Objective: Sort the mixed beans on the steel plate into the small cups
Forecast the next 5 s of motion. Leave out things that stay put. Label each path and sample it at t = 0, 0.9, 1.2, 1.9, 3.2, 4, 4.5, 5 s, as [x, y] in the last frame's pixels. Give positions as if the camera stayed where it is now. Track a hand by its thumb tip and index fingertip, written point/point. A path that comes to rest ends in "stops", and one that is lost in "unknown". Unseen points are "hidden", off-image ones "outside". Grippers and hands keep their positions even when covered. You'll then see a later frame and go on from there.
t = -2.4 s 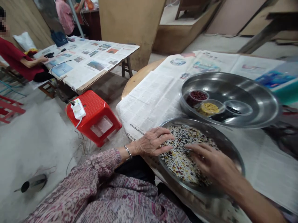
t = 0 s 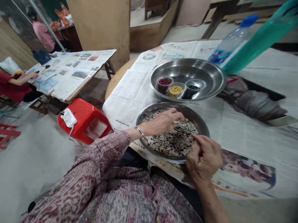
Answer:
left hand: [175, 122]/[182, 121] [149, 170]/[157, 162] [153, 173]/[167, 170] [148, 170]/[151, 167] [147, 157]/[150, 157] [175, 138]/[181, 135] [160, 144]/[165, 143] [181, 145]/[184, 143]

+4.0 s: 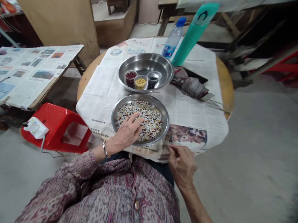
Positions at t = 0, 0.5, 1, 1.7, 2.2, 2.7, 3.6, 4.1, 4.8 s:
left hand: [143, 127]/[148, 123] [133, 135]/[137, 133] [151, 131]/[152, 130] [136, 124]/[134, 120] [141, 125]/[144, 124] [139, 133]/[141, 134] [154, 122]/[155, 122] [137, 129]/[136, 121] [150, 117]/[147, 104]
right hand: [168, 148]/[168, 147] [155, 131]/[152, 130] [157, 126]/[154, 120] [157, 127]/[154, 121] stops

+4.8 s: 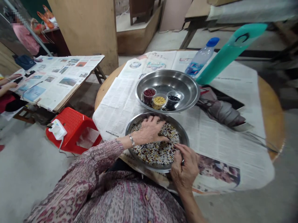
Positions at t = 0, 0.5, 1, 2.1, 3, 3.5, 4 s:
left hand: [168, 138]/[165, 123] [154, 155]/[153, 151] [152, 149]/[157, 146] [145, 147]/[147, 148] [136, 141]/[141, 138] [135, 140]/[139, 133] [135, 139]/[140, 136]
right hand: [177, 153]/[174, 146] [181, 155]/[176, 146] [180, 154]/[175, 146] [174, 152]/[173, 147] [148, 137]/[148, 134] [144, 134]/[142, 131] [140, 149]/[136, 145]

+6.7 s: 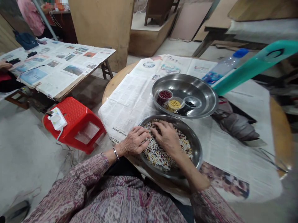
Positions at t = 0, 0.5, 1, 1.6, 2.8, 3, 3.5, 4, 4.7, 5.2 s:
left hand: [149, 142]/[150, 140] [149, 142]/[151, 140] [147, 140]/[150, 137] [147, 139]/[150, 137] [147, 139]/[149, 137] [146, 139]/[149, 137] [147, 140]/[149, 140] [155, 158]/[160, 149] [164, 150]/[166, 148] [162, 162]/[168, 165]
right hand: [153, 129]/[153, 125] [169, 144]/[173, 137] [144, 145]/[142, 145] [158, 155]/[154, 149] [172, 144]/[171, 138] [163, 149]/[159, 143] [154, 154]/[148, 148] [177, 156]/[172, 150] [182, 159]/[179, 152] [184, 159]/[181, 152]

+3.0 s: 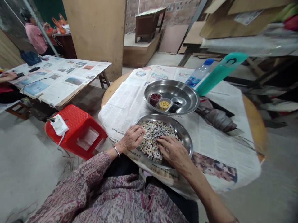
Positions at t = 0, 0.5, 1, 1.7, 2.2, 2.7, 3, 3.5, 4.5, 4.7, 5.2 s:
left hand: [143, 135]/[145, 134] [143, 136]/[146, 136] [153, 153]/[156, 144] [160, 146]/[162, 144] [159, 155]/[164, 158] [155, 142]/[154, 127] [159, 144]/[162, 146] [155, 138]/[157, 139] [151, 130]/[153, 131] [155, 154]/[157, 143] [176, 159]/[185, 145]
right hand: [159, 144]/[156, 140] [151, 149]/[145, 144] [172, 148]/[167, 144] [176, 151]/[173, 145] [177, 150]/[174, 145] [178, 150]/[178, 143] [178, 150]/[178, 144] [178, 150]/[178, 143] [182, 151]/[177, 143] [181, 151]/[177, 143] [190, 156]/[190, 143]

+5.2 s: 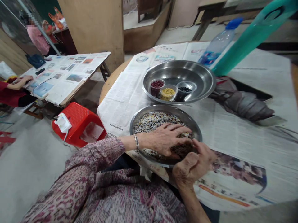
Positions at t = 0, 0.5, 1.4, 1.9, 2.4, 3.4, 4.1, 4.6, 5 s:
left hand: [179, 155]/[190, 140] [159, 138]/[160, 140] [160, 149]/[162, 150] [161, 133]/[166, 134] [164, 137]/[168, 136] [158, 139]/[159, 119] [165, 134]/[169, 136] unknown
right hand: [193, 154]/[194, 138] [191, 152]/[190, 138] [190, 152]/[188, 138] [187, 150]/[186, 138] [185, 149]/[185, 138] [184, 148]/[184, 138] [183, 148]/[183, 139] stops

